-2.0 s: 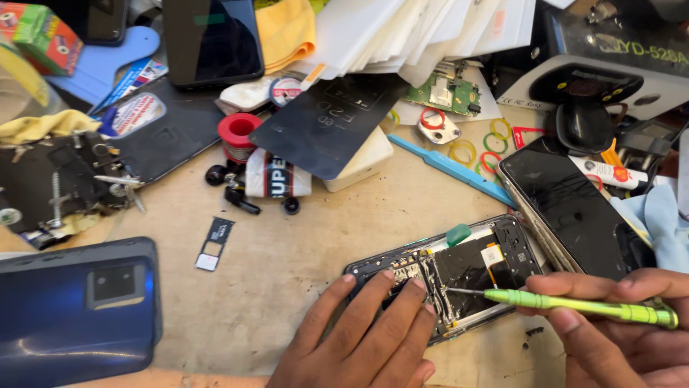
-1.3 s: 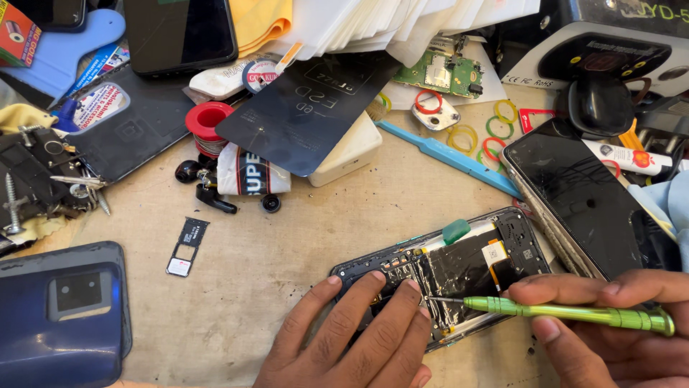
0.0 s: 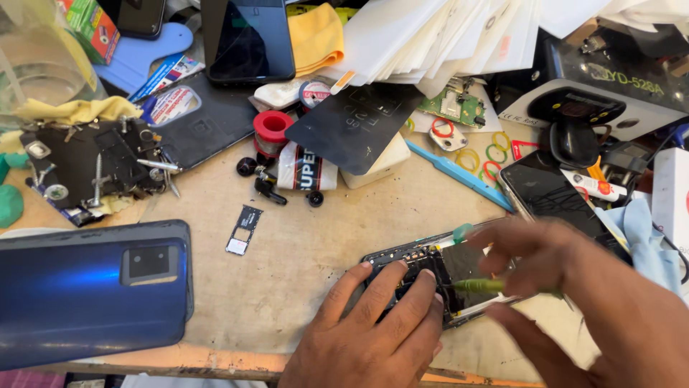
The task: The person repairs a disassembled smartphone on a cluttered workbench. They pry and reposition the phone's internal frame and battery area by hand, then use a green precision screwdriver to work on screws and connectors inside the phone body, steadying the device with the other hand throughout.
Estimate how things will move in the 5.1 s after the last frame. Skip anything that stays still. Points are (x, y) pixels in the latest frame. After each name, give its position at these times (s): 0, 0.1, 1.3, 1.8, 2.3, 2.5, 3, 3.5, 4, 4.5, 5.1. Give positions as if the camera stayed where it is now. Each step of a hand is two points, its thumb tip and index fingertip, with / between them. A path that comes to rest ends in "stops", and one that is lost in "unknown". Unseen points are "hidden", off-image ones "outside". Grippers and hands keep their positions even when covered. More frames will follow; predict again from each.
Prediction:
green precision screwdriver: (497, 286) (483, 292) (509, 264) (519, 287) (459, 194) (444, 192) (483, 207) (529, 260) (511, 302) (513, 304) (518, 319)
left hand: (434, 344)/(431, 307) (433, 342)/(430, 308) (431, 341)/(429, 304) (434, 338)/(433, 303) (438, 345)/(434, 297) (440, 350)/(434, 298) (389, 290)/(379, 252) (408, 312)/(401, 264) (404, 334)/(394, 290) (403, 324)/(394, 311) (401, 332)/(394, 318)
right hand: (487, 296)/(527, 283) (490, 298)/(529, 287) (473, 284)/(510, 258) (503, 283)/(550, 275) (456, 200)/(480, 191) (441, 193)/(464, 184) (491, 207)/(514, 193) (544, 258)/(563, 245) (531, 296)/(551, 280) (527, 296)/(549, 280) (526, 311)/(545, 284)

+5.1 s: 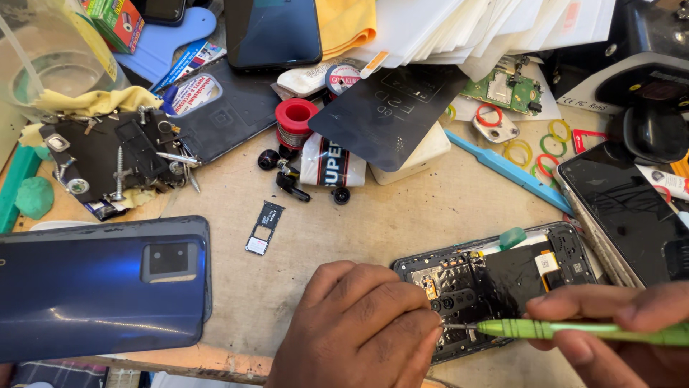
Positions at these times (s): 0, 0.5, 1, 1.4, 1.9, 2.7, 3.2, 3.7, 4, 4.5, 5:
green precision screwdriver: (571, 331) (571, 338) (587, 312) (584, 315) (539, 310) (532, 282) (536, 276) (501, 273) (509, 287) (522, 255) (457, 201)
left hand: (436, 340)/(429, 324) (442, 345)/(429, 303) (457, 370)/(446, 322) (457, 372)/(448, 324) (452, 349)/(452, 331) (450, 333)/(447, 320) (459, 340)/(451, 318) (454, 336)/(446, 310) (449, 345)/(442, 315) (441, 328)/(439, 286) (366, 180)/(364, 166)
right hand: (581, 323)/(606, 294) (573, 331)/(619, 321) (571, 311)/(623, 290) (557, 316)/(609, 288) (507, 322)/(516, 275) (520, 280)/(565, 272) (500, 268)/(546, 255) (505, 285)/(529, 266) (509, 301)/(538, 290) (483, 261)/(535, 250) (444, 210)/(470, 200)

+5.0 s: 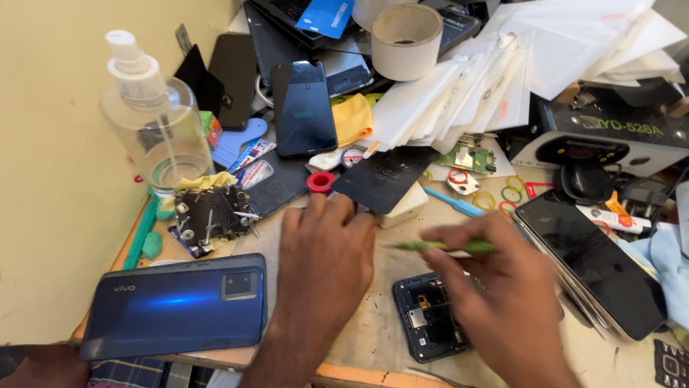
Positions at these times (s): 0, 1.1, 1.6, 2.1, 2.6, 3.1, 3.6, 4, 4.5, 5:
green precision screwdriver: (444, 247) (427, 228) (479, 263) (482, 273) (501, 282) (509, 288) (491, 293) (543, 320) (548, 325) (545, 328)
left hand: (374, 234)/(372, 223) (345, 220)/(344, 224) (334, 218)/(334, 218) (317, 214)/(320, 218) (319, 206)/(314, 208) (327, 208)/(314, 209) (387, 264)/(376, 259) (402, 285)/(382, 261) (410, 286)/(389, 274) (411, 285)/(391, 276)
right hand: (435, 254)/(453, 246) (418, 231)/(432, 229) (466, 265)/(481, 264) (471, 275)/(486, 276) (492, 283)/(506, 282) (497, 291)/(511, 292) (488, 297)/(509, 291) (537, 312)/(554, 305) (538, 325)/(541, 324) (537, 324)/(535, 303)

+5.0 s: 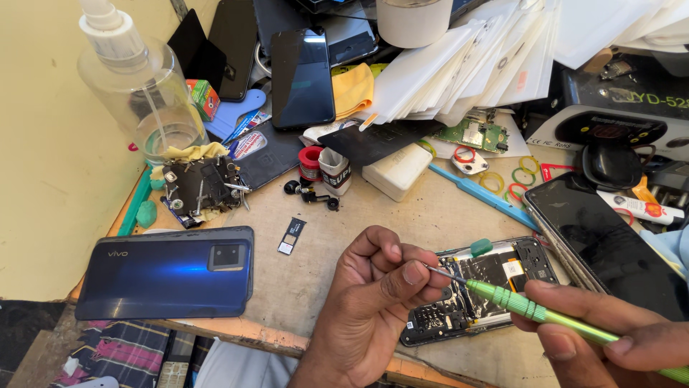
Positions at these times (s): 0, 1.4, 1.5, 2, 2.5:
green precision screwdriver: (560, 320) (598, 329) (598, 328) (570, 322) (542, 325)
left hand: (413, 267)/(394, 256) (431, 325)/(430, 273) (433, 325)/(430, 266) (437, 326)/(432, 263) (438, 326)/(434, 261)
right hand: (550, 316)/(551, 293) (581, 330)/(617, 299) (575, 333)/(609, 303) (544, 326)/(577, 301) (517, 328)/(533, 310)

